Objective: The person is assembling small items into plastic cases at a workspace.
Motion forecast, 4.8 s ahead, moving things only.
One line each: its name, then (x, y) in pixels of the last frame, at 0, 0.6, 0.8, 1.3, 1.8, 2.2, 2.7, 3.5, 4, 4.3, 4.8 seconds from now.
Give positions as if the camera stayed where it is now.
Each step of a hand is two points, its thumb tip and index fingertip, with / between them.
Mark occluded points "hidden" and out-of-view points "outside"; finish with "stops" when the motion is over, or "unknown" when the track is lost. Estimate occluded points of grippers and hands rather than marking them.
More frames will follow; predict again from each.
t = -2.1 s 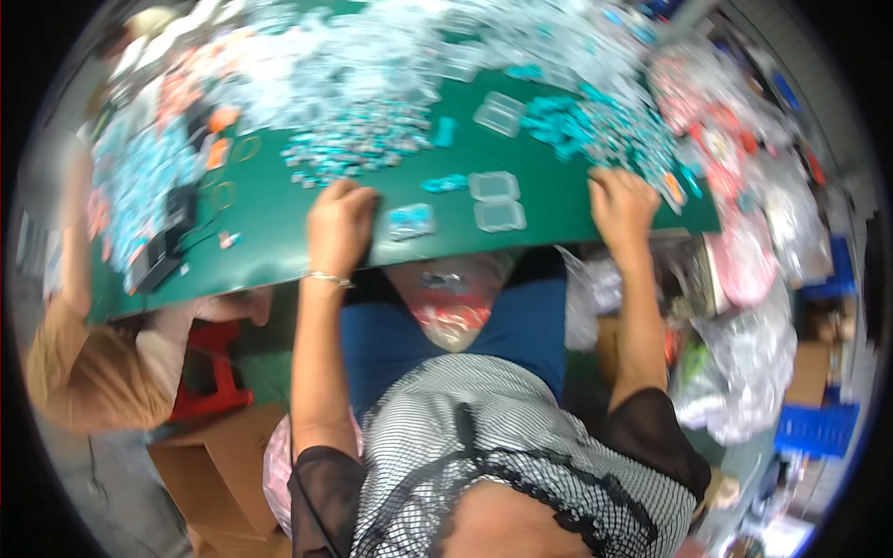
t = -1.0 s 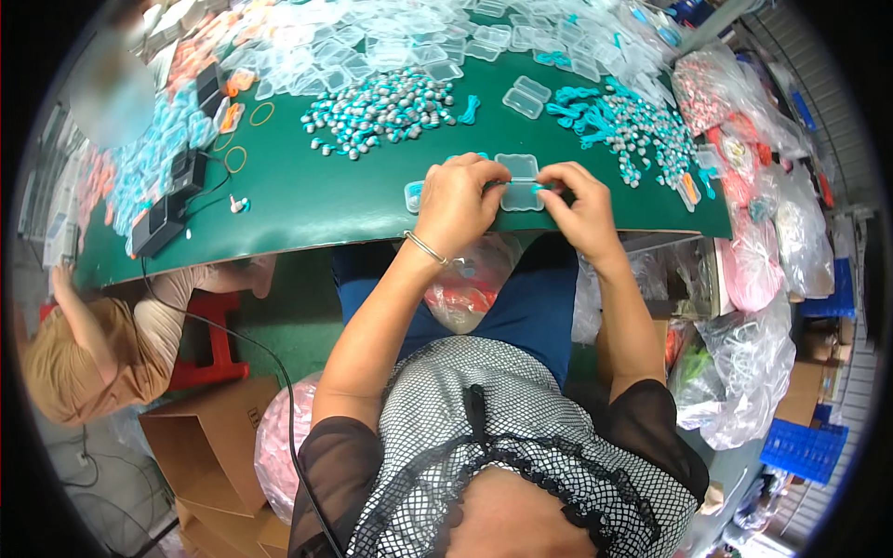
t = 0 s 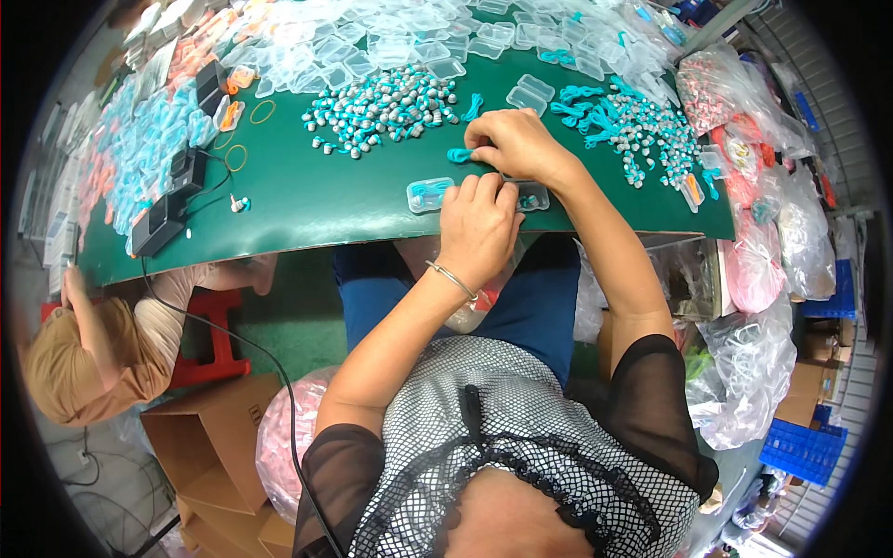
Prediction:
clear plastic case: (529, 195) (527, 186) (526, 186) (532, 188) (418, 173) (397, 176) stops
clear plastic case: (530, 95) (530, 95) (530, 95) (530, 95) (526, 90) (510, 158) (512, 175) stops
coiled teal cord: (460, 155) (525, 192) (528, 193) hidden hidden hidden hidden hidden hidden hidden hidden
coiled teal cord: (473, 106) (473, 106) (473, 106) (473, 106) (473, 106) (473, 106) (473, 106) (473, 106) (473, 106) (471, 110) (515, 165)
teal and grey earplug: hidden hidden hidden hidden hidden hidden hidden (554, 177) (513, 193) stops
left hand: (516, 218)/(515, 189) (510, 215)/(514, 170) (510, 215)/(516, 170) (516, 195)/(522, 175) (410, 187)/(411, 169) (403, 162)/(395, 151) (403, 129)/(404, 131) (465, 155)/(468, 145) (497, 190)/(496, 178) (500, 202)/(502, 168) (501, 204)/(496, 170)
right hand: (479, 156)/(476, 144) (536, 185)/(531, 173) (531, 169)/(529, 150) (537, 199)/(539, 179) (523, 111)/(536, 70) (515, 179)/(509, 163) (602, 169)/(602, 163) (559, 178)/(560, 171) (520, 189)/(526, 183) (485, 109)/(473, 100) (533, 177)/(537, 165)

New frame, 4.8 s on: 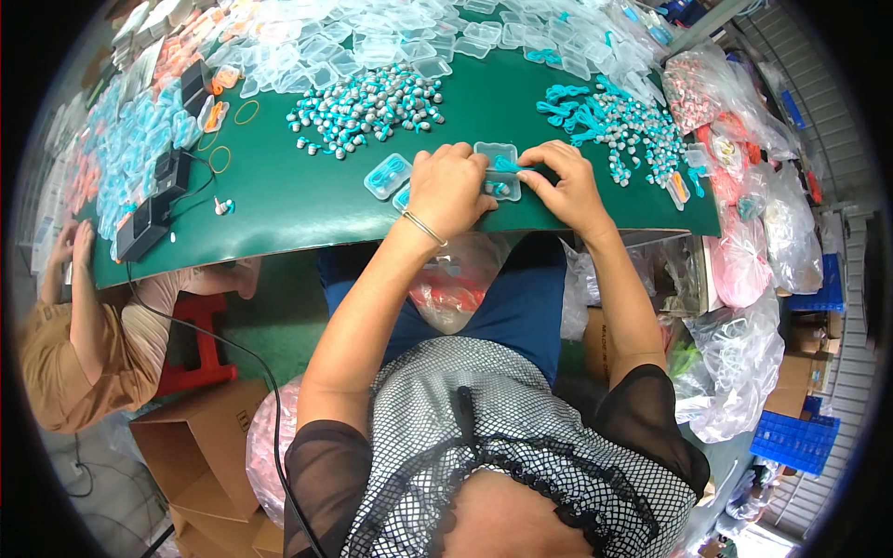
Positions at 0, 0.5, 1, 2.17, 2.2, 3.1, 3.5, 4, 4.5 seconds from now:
clear plastic case: (498, 172) (497, 172) (500, 181) (478, 177) (476, 177) (477, 190) stops
left hand: (488, 204)/(483, 169) (488, 203)/(482, 168) (489, 202)/(477, 162) (466, 195)/(464, 175) (465, 197)/(463, 176) (443, 131)/(441, 125) (439, 130)/(438, 126) (495, 169)/(503, 162) (499, 181)/(501, 143)
right hand: (520, 176)/(524, 165) (516, 154)/(513, 132) (517, 169)/(518, 158) (489, 106)/(482, 85) (486, 80)/(482, 58) (561, 166)/(562, 156) (597, 141)/(598, 136) (517, 172)/(522, 171) (559, 122)/(556, 113)

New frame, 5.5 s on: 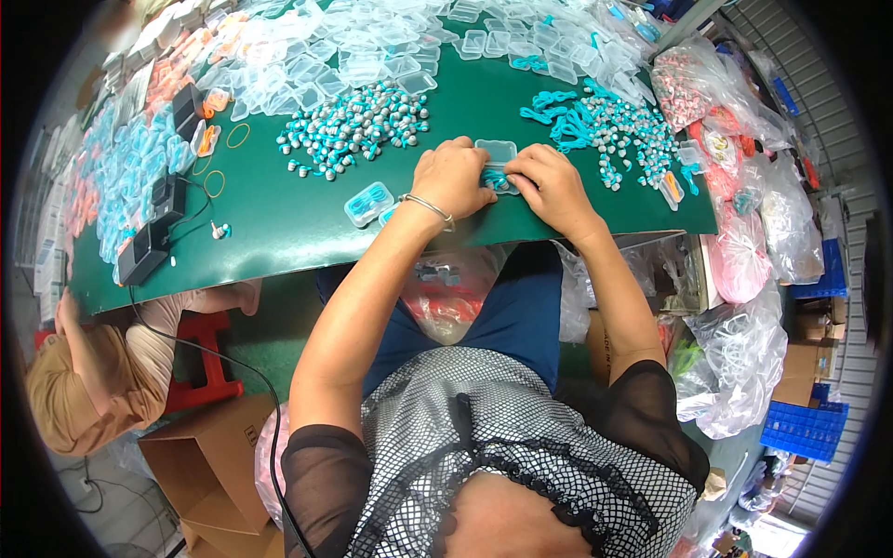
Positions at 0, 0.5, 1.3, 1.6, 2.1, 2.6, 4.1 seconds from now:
clear plastic case: (389, 215) (389, 215) (410, 212) (420, 229) (444, 279) hidden hidden
clear plastic case: hidden hidden (450, 214) (432, 233) (427, 263) hidden hidden
clear plastic case: (497, 166) (504, 168) (445, 190) (433, 205) (442, 226) hidden hidden
left hand: (489, 199)/(483, 167) (494, 191)/(490, 151) (428, 224)/(415, 168) (426, 229)/(410, 201) (412, 242)/(419, 221) (439, 258)/(424, 243) (375, 158)/(367, 141)
right hand: (514, 179)/(513, 170) (513, 159)/(517, 143) (460, 208)/(457, 174) (444, 231)/(441, 193) (441, 251)/(455, 215) (447, 242)/(446, 238) (425, 98)/(393, 79)

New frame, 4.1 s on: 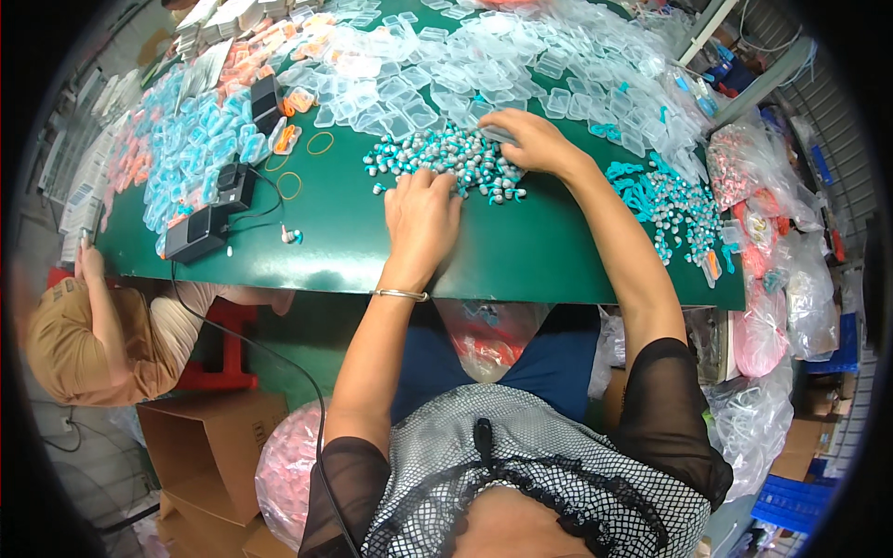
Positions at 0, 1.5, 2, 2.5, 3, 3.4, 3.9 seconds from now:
clear plastic case: (497, 134) (557, 252) stops
coiled teal cord: hidden hidden hidden hidden (623, 214) (549, 261) (557, 260)
teal and grey earplug: hidden (516, 241) (540, 252) (547, 263) (548, 264) hidden hidden
teal and grey earplug: hidden hidden (610, 246) (558, 266) stops
left hand: (457, 199)/(452, 181) (511, 244)/(512, 235) (534, 255)/(537, 246) (544, 269)/(543, 253) (541, 279)/(547, 244) stops
right hand: (507, 148)/(480, 123) (652, 237)/(652, 231) (620, 249)/(618, 241) (568, 264)/(562, 246) (630, 217)/(628, 211) (564, 267)/(561, 253) (572, 236)/(572, 220)

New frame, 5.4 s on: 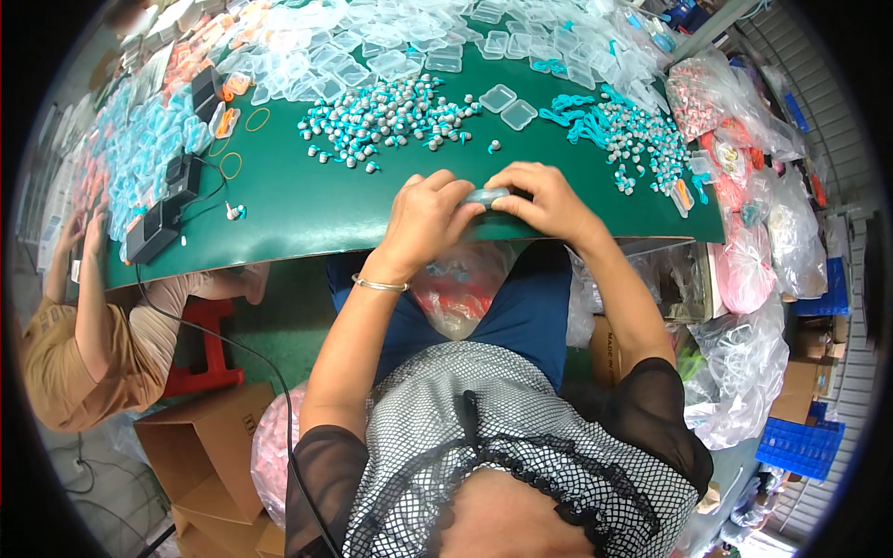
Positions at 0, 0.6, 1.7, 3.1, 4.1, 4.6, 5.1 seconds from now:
clear plastic case: (486, 198) (449, 185) stops
clear plastic case: (508, 106) (531, 157) (536, 177) (539, 188) stops
coiled teal cord: hidden hidden hidden (561, 166) (544, 194) stops
teal and grey earplug: hidden hidden (618, 176) (539, 202) hidden hidden hidden
left hand: (477, 207)/(472, 190) (495, 153)/(496, 142) (505, 182)/(504, 173) (527, 221)/(525, 187) (527, 220)/(530, 192) (526, 219)/(529, 192) (531, 219)/(531, 175)
right hand: (503, 193)/(496, 179) (531, 161)/(532, 155) (623, 188)/(622, 181) (574, 172)/(575, 162) (586, 170)/(581, 158) (560, 204)/(558, 193) (553, 176)/(552, 158)

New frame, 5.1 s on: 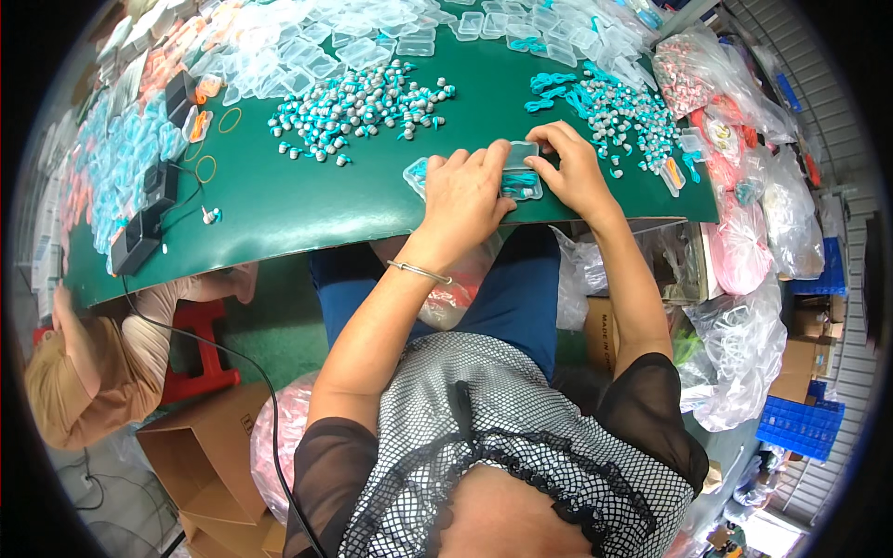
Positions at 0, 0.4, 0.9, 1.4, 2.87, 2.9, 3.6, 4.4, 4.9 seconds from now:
clear plastic case: (520, 172) (525, 184) (519, 174) (517, 174) (463, 192) (457, 193) (403, 201) stops
clear plastic case: hidden hidden hidden hidden hidden hidden (517, 92) (516, 171) (516, 171)
clear plastic case: hidden hidden hidden hidden (468, 35) (466, 39) (471, 90) stops
teal and grey earplug: hidden hidden hidden hidden hidden hidden hidden (603, 150) (550, 178)
left hand: (509, 203)/(506, 157) (506, 202)/(507, 170) (495, 188)/(488, 167) (497, 191)/(493, 176) (454, 213)/(459, 176) (448, 214)/(453, 177) (408, 141)/(403, 126) (452, 148)/(447, 142) (509, 180)/(505, 171)
right hand: (531, 157)/(530, 138) (532, 200)/(534, 175) (528, 191)/(532, 161) (521, 192)/(527, 159) (479, 52)/(464, 28) (477, 55)/(461, 32) (518, 106)/(513, 80) (607, 152)/(606, 143) (554, 185)/(553, 174)

